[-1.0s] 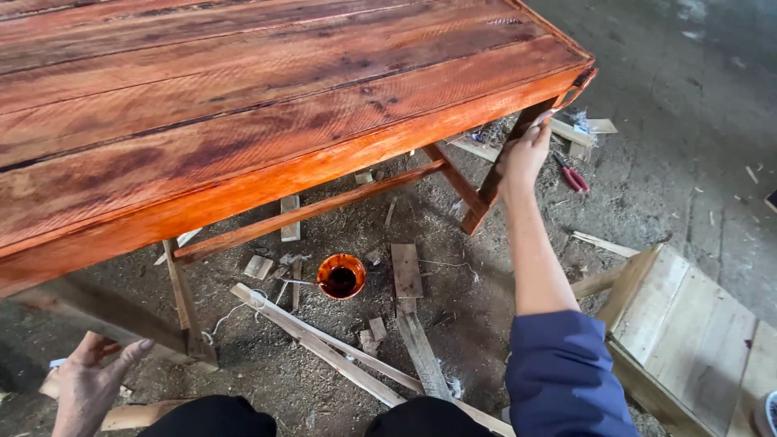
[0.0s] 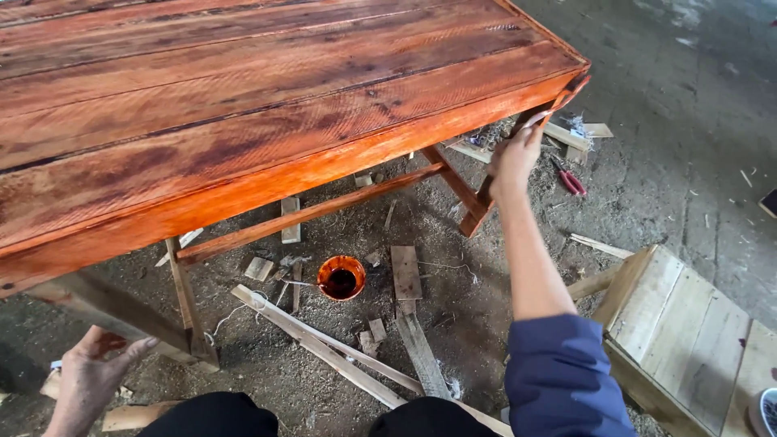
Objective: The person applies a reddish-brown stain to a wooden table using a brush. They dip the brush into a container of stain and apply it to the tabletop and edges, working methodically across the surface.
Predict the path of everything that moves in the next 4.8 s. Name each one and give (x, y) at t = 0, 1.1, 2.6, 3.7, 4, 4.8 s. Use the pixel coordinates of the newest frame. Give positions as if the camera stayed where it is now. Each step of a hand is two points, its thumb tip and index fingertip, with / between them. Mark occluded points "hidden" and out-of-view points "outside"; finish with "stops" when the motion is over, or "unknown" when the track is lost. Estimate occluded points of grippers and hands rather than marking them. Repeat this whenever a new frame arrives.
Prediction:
small stain brush: (561, 101) (472, 141) (522, 165) (529, 129) (544, 118) (569, 98)
left hand: (152, 348)/(139, 328) (155, 344)/(142, 327) (159, 349)/(143, 338) (153, 349)/(138, 336) (156, 349)/(138, 341) (157, 351)/(136, 345)
right hand: (519, 139)/(527, 126) (467, 187)/(458, 176) (481, 194)/(487, 185) (505, 160)/(511, 140) (518, 152)/(510, 152) (530, 129)/(531, 121)

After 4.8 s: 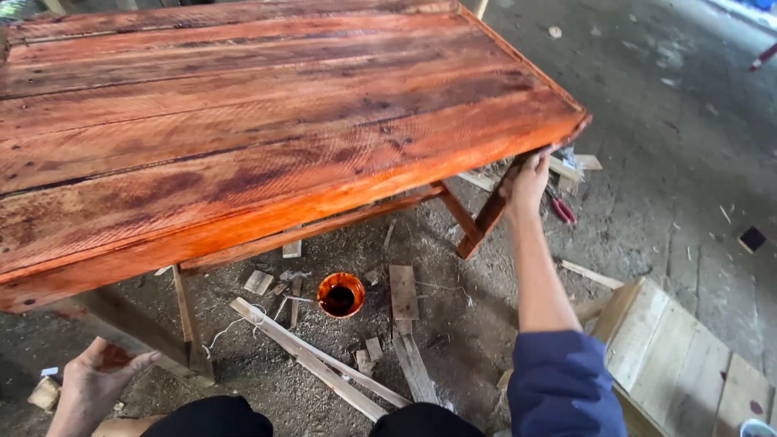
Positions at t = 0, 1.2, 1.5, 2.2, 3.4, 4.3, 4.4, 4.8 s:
small stain brush: (567, 136) (445, 185) (503, 158) (356, 219) (505, 163) (483, 174) (438, 189) (403, 199)
left hand: (153, 362)/(133, 356) (159, 359)/(143, 349) (159, 359)/(138, 357) (153, 357)/(133, 346) (155, 362)/(143, 346) (159, 361)/(147, 337) (161, 361)/(144, 343) (172, 355)/(154, 336)
right hand: (530, 162)/(531, 154) (459, 206)/(456, 192) (490, 194)/(505, 209) (381, 236)/(378, 223) (493, 177)/(488, 174) (444, 187)/(437, 202) (425, 206)/(417, 214) (390, 219)/(391, 199)

